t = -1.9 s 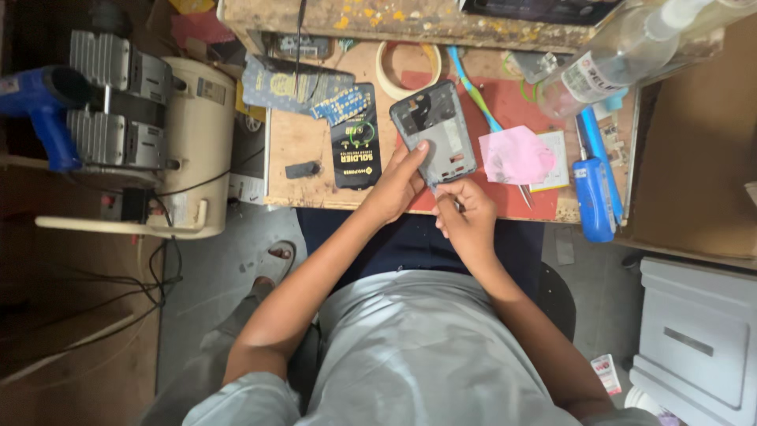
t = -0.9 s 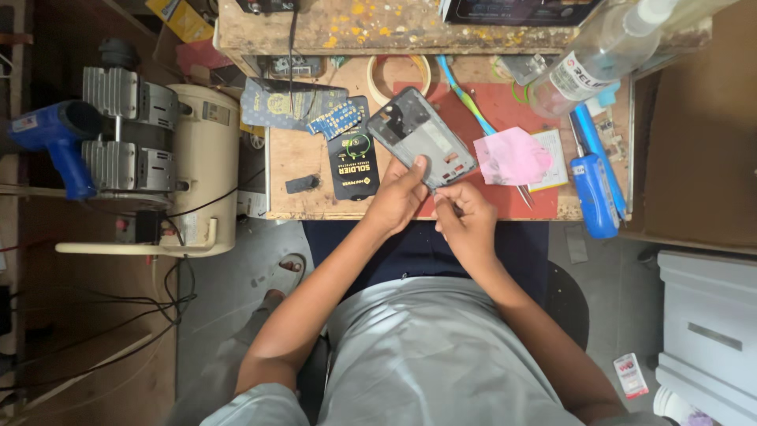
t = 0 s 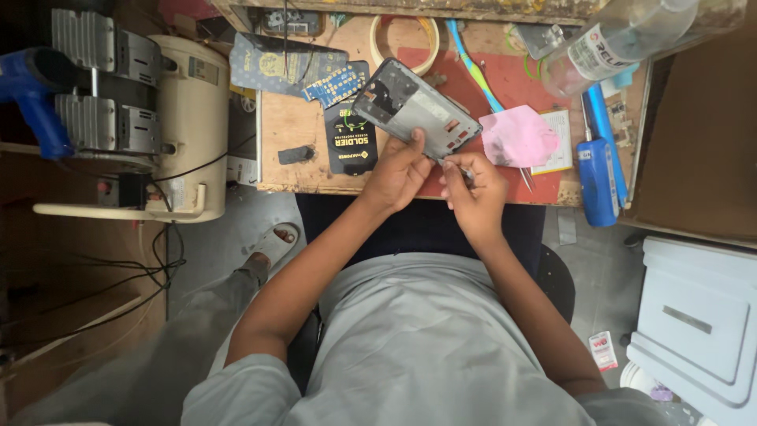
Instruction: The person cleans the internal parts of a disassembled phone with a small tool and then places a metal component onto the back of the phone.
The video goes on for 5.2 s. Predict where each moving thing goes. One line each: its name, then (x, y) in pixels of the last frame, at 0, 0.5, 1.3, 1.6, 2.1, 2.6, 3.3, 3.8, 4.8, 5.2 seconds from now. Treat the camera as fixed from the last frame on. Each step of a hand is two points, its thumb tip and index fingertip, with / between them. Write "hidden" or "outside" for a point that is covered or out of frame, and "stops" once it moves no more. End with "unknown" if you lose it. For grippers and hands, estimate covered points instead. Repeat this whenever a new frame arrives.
grey phone chassis: (416, 109) (435, 113) (430, 125) (430, 142) (437, 154) (438, 158) (440, 128) (442, 119) (447, 112) (455, 119)
small thin metal scraping tool: (461, 173) (491, 157) (491, 152) (490, 165) (484, 180) (484, 182) (468, 157) (435, 163) (427, 177) hidden
left hand: (419, 130)/(436, 117) (417, 136)/(438, 124) (389, 119)/(419, 100) (395, 137)/(423, 121) (402, 152)/(431, 136) (405, 160)/(429, 144) (396, 123)/(425, 101) (384, 106)/(429, 91) (386, 104)/(433, 95) (390, 106)/(440, 103)
right hand: (448, 166)/(447, 164) (478, 151)/(478, 148) (482, 149)/(485, 140) (481, 160)/(485, 153) (482, 176)/(484, 165) (479, 182)/(483, 171) (464, 157)/(464, 146) (443, 169)/(434, 154) (421, 173)/(422, 165) (430, 165)/(424, 157)

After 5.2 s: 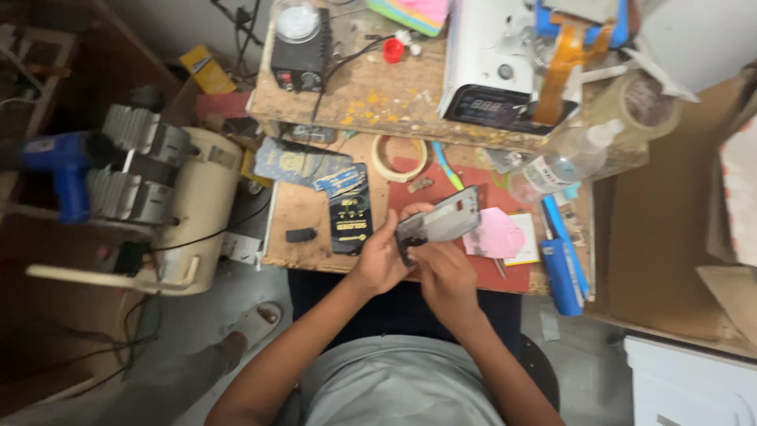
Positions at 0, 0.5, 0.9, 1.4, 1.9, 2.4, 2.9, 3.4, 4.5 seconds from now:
grey phone chassis: (439, 222) (450, 235) (448, 235) (445, 232) (447, 237) (450, 245) (444, 243) (442, 246) (399, 244)
small thin metal scraping tool: hidden hidden hidden (440, 241) (444, 244) (468, 243) (452, 245) (475, 243) (450, 256)
left hand: (388, 209)/(427, 209) (401, 216)/(442, 223) (403, 219)/(443, 223) (407, 227)/(443, 215) (410, 228)/(445, 221) (410, 226)/(449, 223) (404, 221)/(442, 221) (404, 220)/(433, 220) (390, 213)/(401, 200)
right hand: (418, 257)/(413, 250) (421, 249)/(421, 243) (424, 245)/(428, 239) (439, 240)/(437, 235) (440, 240)/(441, 233) (457, 236)/(461, 231) (445, 240)/(446, 230) (465, 235)/(467, 227) (436, 254)/(434, 248)

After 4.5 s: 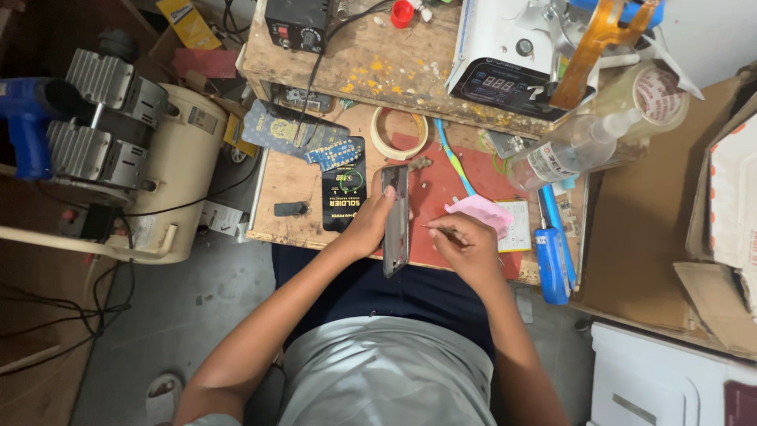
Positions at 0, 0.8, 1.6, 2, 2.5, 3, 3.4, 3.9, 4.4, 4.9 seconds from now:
small thin metal scraping tool: (447, 234) (423, 248) (418, 243) (413, 256) (413, 264) (427, 248) (426, 254) stops
left hand: (389, 187)/(399, 174) (399, 191)/(411, 180) (403, 195)/(412, 181) (402, 196)/(410, 181) (388, 190)/(403, 178) (405, 211)/(403, 171) (402, 208)/(404, 175) (405, 210)/(407, 175) stops
right hand: (433, 232)/(431, 225) (420, 246)/(420, 239) (426, 260)/(417, 247) (421, 265)/(414, 255) (420, 269)/(414, 262) (425, 245)/(424, 241) (421, 249)/(421, 244) (419, 249)/(419, 246) (418, 249)/(418, 245) (415, 254)/(414, 249)

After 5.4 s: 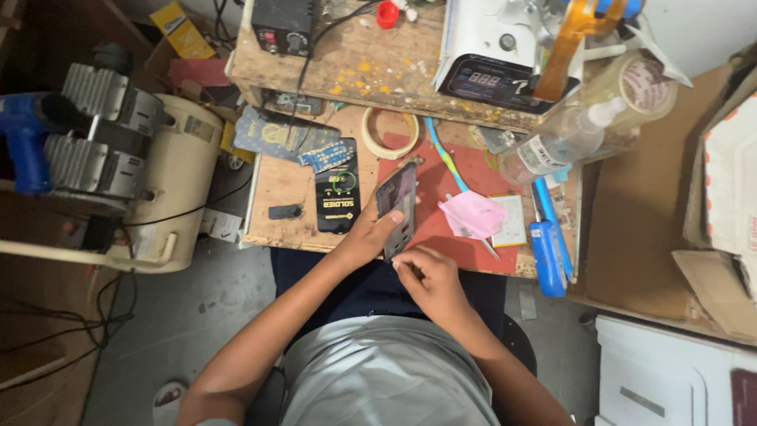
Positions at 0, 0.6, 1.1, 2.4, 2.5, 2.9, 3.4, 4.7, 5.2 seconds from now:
grey phone chassis: (397, 211) (394, 212) (395, 213) (410, 258) (411, 258) (414, 260) (417, 258) (420, 258) (415, 245)
small thin metal scraping tool: (412, 269) (418, 258) (428, 256) (434, 235) (434, 233) (443, 233) (457, 228) (445, 237) (466, 244)
left hand: (401, 213)/(403, 176) (400, 217)/(400, 175) (389, 210)/(400, 181) (406, 217)/(434, 235) (407, 217)/(435, 237) (412, 219)/(445, 247) (413, 220)/(444, 247) (406, 221)/(436, 245) (393, 209)/(434, 232)
right hand: (400, 263)/(400, 258) (405, 257)/(403, 254) (418, 256)/(411, 251) (418, 245)/(417, 239) (428, 234)/(429, 226) (435, 229)/(438, 220) (445, 219)/(447, 214) (437, 232)/(442, 232) (455, 239)/(458, 241)

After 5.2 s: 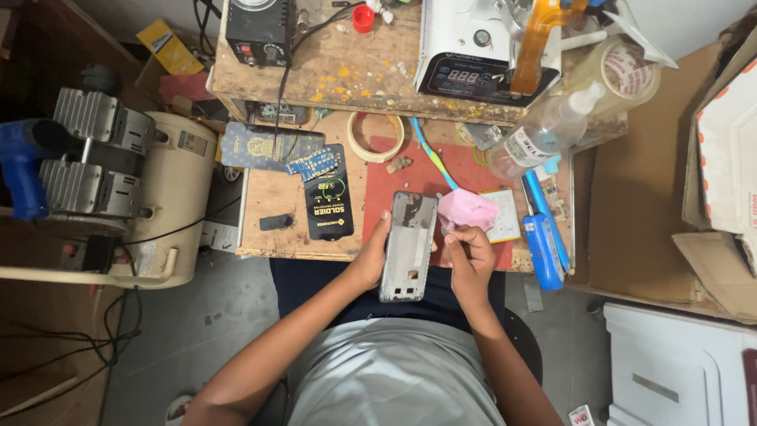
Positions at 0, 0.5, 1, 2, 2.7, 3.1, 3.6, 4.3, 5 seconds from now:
small thin metal scraping tool: (460, 243) (445, 231) (449, 241) (436, 251) (430, 265) (431, 274) (436, 273) (427, 277) (429, 286)
left hand: (384, 212)/(428, 232) (391, 213)/(427, 228) (391, 214)/(427, 229) (409, 223)/(428, 238) stops
right hand: (449, 238)/(452, 239) (432, 225)/(433, 221) (439, 231)/(440, 225) (436, 250)/(438, 243) (428, 263)/(433, 260) (429, 274)/(430, 269) (431, 274)/(433, 269) (427, 286)/(429, 283) (426, 292)/(427, 289)

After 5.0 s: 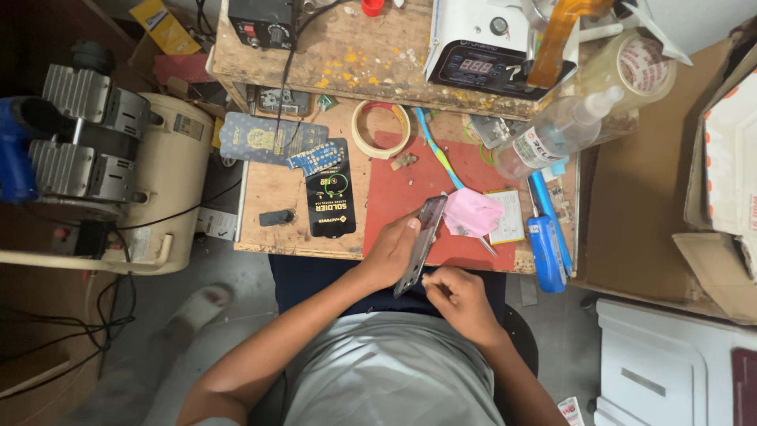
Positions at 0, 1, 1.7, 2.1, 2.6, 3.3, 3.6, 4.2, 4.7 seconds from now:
grey phone chassis: (420, 246) (422, 245) (422, 246) (420, 241) (397, 201) (385, 203) stops
small thin metal scraping tool: (433, 282) (437, 283) (425, 293) (425, 292) (432, 257) (444, 239) (435, 230) (419, 241) (425, 245)
left hand: (415, 218)/(433, 223) (412, 220)/(430, 229) (412, 220)/(432, 213) (407, 216)/(429, 228) (359, 185)/(402, 170) (374, 208)/(395, 172) (371, 219)/(392, 175) (374, 224)/(396, 178) (377, 224)/(395, 174)
right hand: (429, 287)/(431, 284) (426, 284)/(425, 281) (415, 293)/(415, 293) (413, 293)/(412, 294) (421, 253)/(424, 251) (433, 234)/(433, 227) (430, 226)/(430, 219) (420, 242)/(419, 234) (419, 247)/(420, 242)

